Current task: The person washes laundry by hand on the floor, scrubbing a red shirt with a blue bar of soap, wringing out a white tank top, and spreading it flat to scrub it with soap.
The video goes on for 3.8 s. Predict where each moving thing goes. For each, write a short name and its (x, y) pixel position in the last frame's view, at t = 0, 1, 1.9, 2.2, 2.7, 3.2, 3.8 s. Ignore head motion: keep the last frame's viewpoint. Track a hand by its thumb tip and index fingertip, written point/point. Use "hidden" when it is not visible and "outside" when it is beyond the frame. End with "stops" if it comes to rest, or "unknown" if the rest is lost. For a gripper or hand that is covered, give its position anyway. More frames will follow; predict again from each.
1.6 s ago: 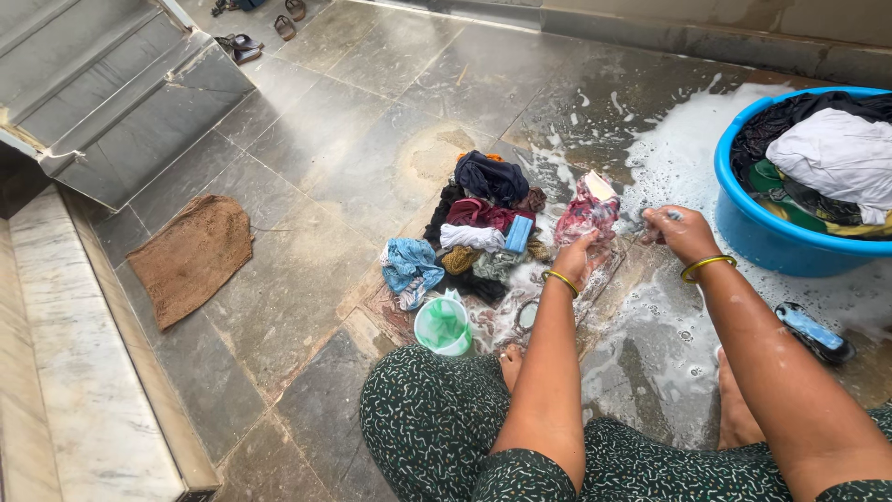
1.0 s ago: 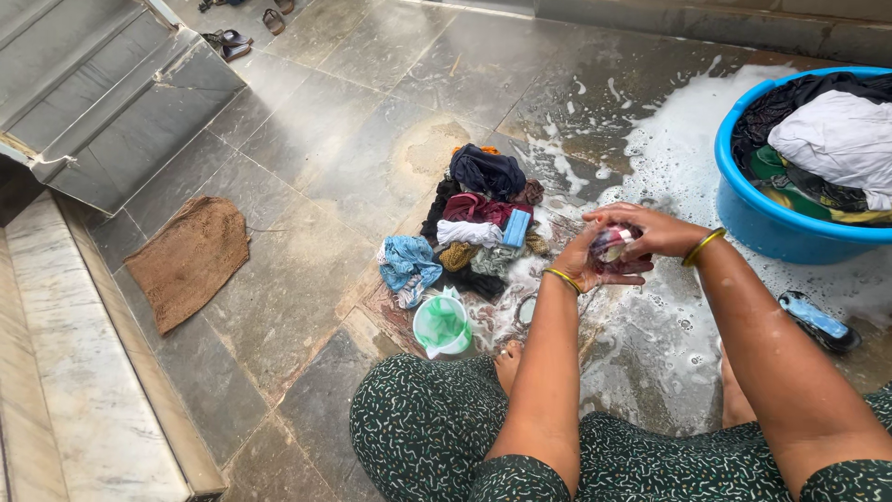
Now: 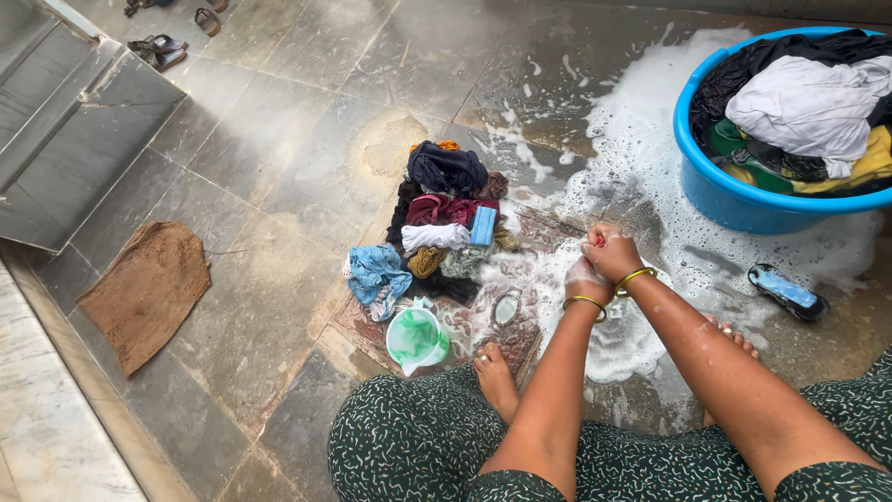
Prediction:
small red garment: (596, 244) (416, 291) stops
white tank top: (811, 107) (787, 69) (607, 268) (556, 253) (565, 257) (615, 202) (589, 271)
left hand: (616, 271)/(598, 261) (489, 241)/(482, 242) (528, 216)/(559, 229) (453, 192)/(493, 206) (569, 189)/(566, 170) (592, 241)/(618, 255) (580, 232)/(584, 248)
right hand: (587, 245)/(599, 244) (786, 92)/(789, 90) (630, 182)/(627, 180) (690, 202)/(692, 194) (573, 242)/(564, 232) (643, 129)/(639, 113) (583, 241)/(584, 233)

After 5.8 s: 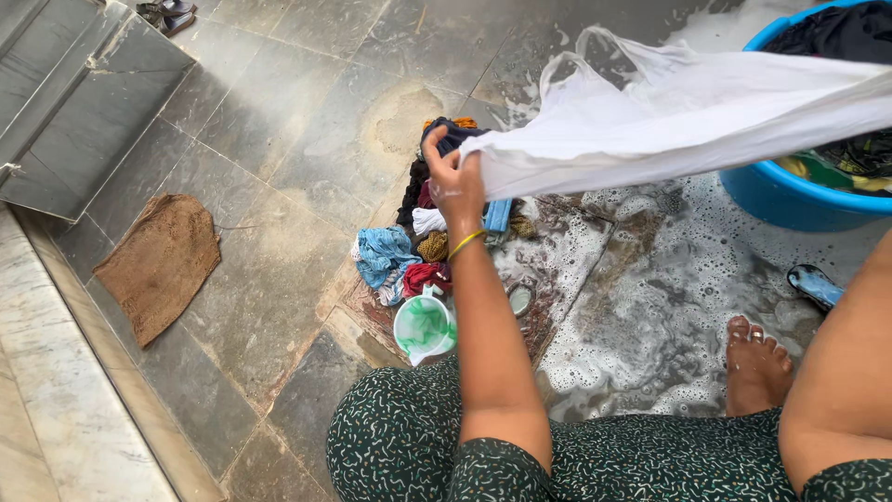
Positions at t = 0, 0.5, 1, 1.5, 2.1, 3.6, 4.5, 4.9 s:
white tank top: (655, 123) (606, 222) (600, 213) (593, 202) (643, 183) (696, 253) (611, 204) (618, 232)
left hand: (478, 154)/(449, 132) (539, 312)/(515, 289) (596, 280)/(588, 269) (598, 218)/(585, 212) (495, 189)/(489, 183) (442, 247)/(461, 201) (525, 282)/(522, 282) (523, 297)/(511, 293)

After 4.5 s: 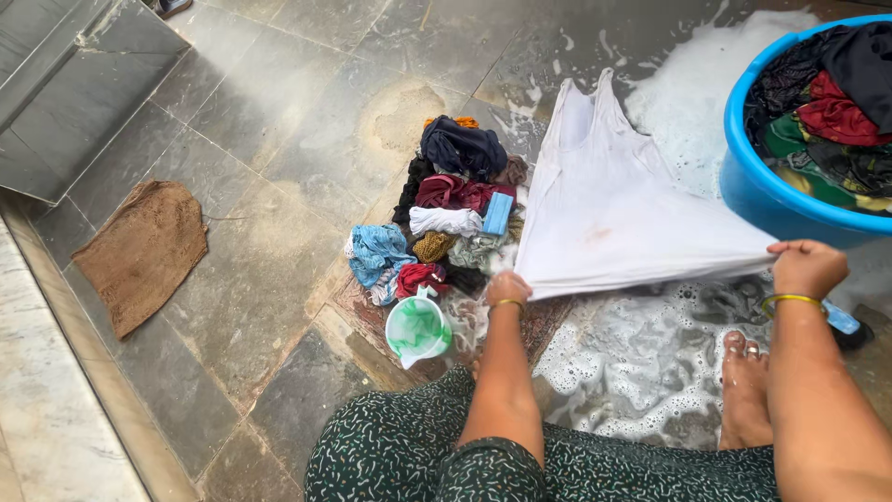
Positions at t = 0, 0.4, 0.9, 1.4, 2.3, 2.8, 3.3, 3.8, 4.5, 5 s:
white tank top: (613, 209) (618, 235) (615, 217) stops
blue bar of soap: (498, 213) (498, 213) (498, 213) (498, 215) (598, 249) stops
green and white plastic mug: (417, 329) (417, 329) (417, 329) (417, 329) (417, 329) (418, 326) (449, 311) (627, 297) (703, 256) (560, 206)
left hand: (525, 283)/(522, 283) (522, 297)/(510, 293) (561, 295)/(526, 269) (567, 299)/(525, 272) (525, 278)/(517, 275) (462, 323)/(447, 321) (472, 317)/(456, 311) (593, 261)/(599, 266) (628, 217)/(648, 220) (530, 206)/(535, 210)
right hand: (793, 249)/(774, 241) (753, 285)/(756, 295) (657, 249)/(673, 232) (507, 203)/(488, 193) (602, 254)/(616, 247) (594, 320)/(597, 309) (586, 318)/(588, 309) (586, 279)/(586, 279) (620, 215)/(612, 215) (658, 223)/(650, 224)

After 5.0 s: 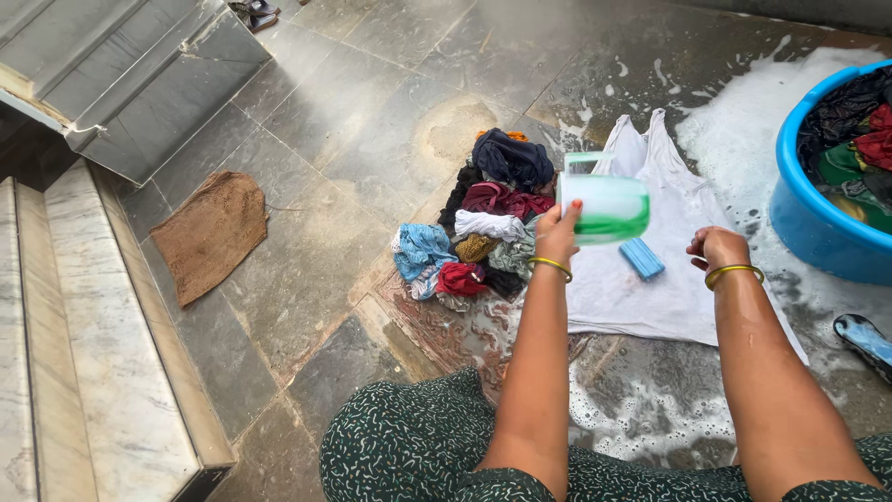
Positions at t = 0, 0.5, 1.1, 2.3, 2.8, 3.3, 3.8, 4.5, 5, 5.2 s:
blue bar of soap: (641, 257) (641, 257) (641, 257) (667, 230) (662, 238) (694, 278) (649, 274) (683, 238) (674, 236) (620, 286)
green and white plastic mug: (604, 206) (441, 334) stops
left hand: (574, 202)/(578, 207) (467, 326)/(466, 326) (575, 310)/(538, 289) (591, 316)/(536, 299) (589, 314)/(535, 296) (589, 322)/(535, 300) stops
right hand: (702, 234)/(695, 235) (650, 304)/(658, 306) (627, 281)/(621, 281) (636, 234)/(645, 226) (635, 237)/(645, 230) (663, 276)/(674, 271) (625, 273)/(633, 263) (648, 239)/(658, 231) (645, 233)/(662, 225) (607, 274)/(620, 266)

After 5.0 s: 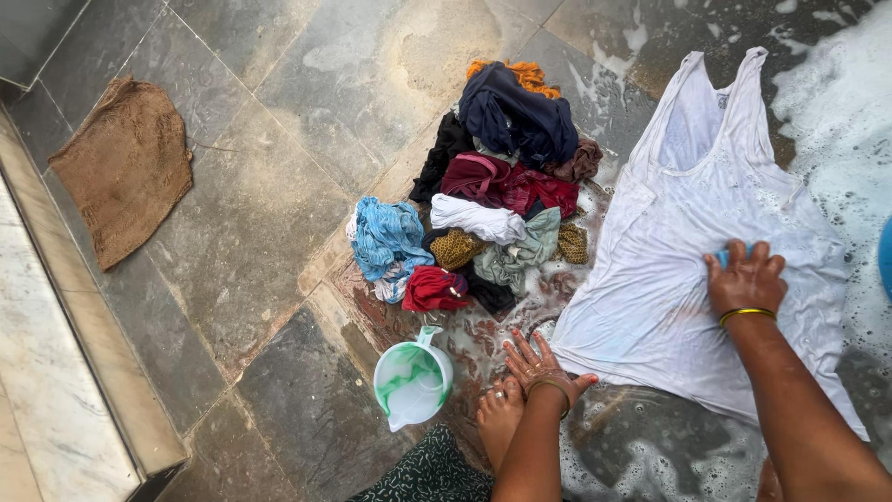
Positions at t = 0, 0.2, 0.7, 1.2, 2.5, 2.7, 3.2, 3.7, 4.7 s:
white tank top: (704, 248) (704, 248) (704, 248) (704, 248) (704, 248) (719, 265) (708, 271) (723, 274) (723, 274)
blue bar of soap: (733, 258) (643, 314) (706, 346) (688, 322) (584, 285) (705, 223) (729, 233) (763, 320) (795, 311)
right hand: (695, 262)/(722, 250) (631, 315)/(650, 300) (687, 348)/(704, 337) (665, 331)/(682, 321) (574, 304)/(571, 290) (664, 237)/(677, 226) (688, 244)/(707, 241) (719, 319)/(737, 315) (741, 309)/(764, 299)

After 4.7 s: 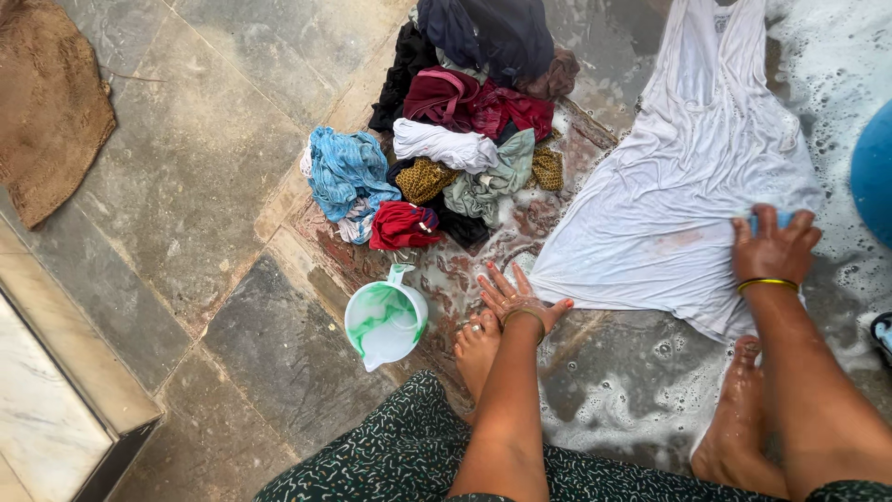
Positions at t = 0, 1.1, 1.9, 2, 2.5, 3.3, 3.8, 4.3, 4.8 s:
white tank top: (697, 188) (697, 188) (697, 188) (697, 188) (699, 189) (713, 189) (687, 210) (695, 190) (692, 180)
blue bar of soap: (769, 222) (681, 182) (677, 226) (588, 257) (637, 234) (636, 184) (603, 198) (578, 222) (579, 213)
left hand: (572, 304)/(509, 263) (572, 306)/(510, 271) (572, 302)/(512, 266) (571, 303)/(512, 267) (573, 304)/(513, 267) (585, 286)/(540, 246) (610, 305)/(542, 229) (606, 306)/(547, 229) (605, 307)/(552, 228)
right hand: (716, 223)/(739, 211) (649, 197)/(661, 183) (659, 236)/(671, 223) (594, 265)/(593, 241) (624, 248)/(630, 225) (616, 213)/(618, 194) (594, 222)/(589, 204) (579, 217)/(579, 194) (579, 223)/(574, 203)

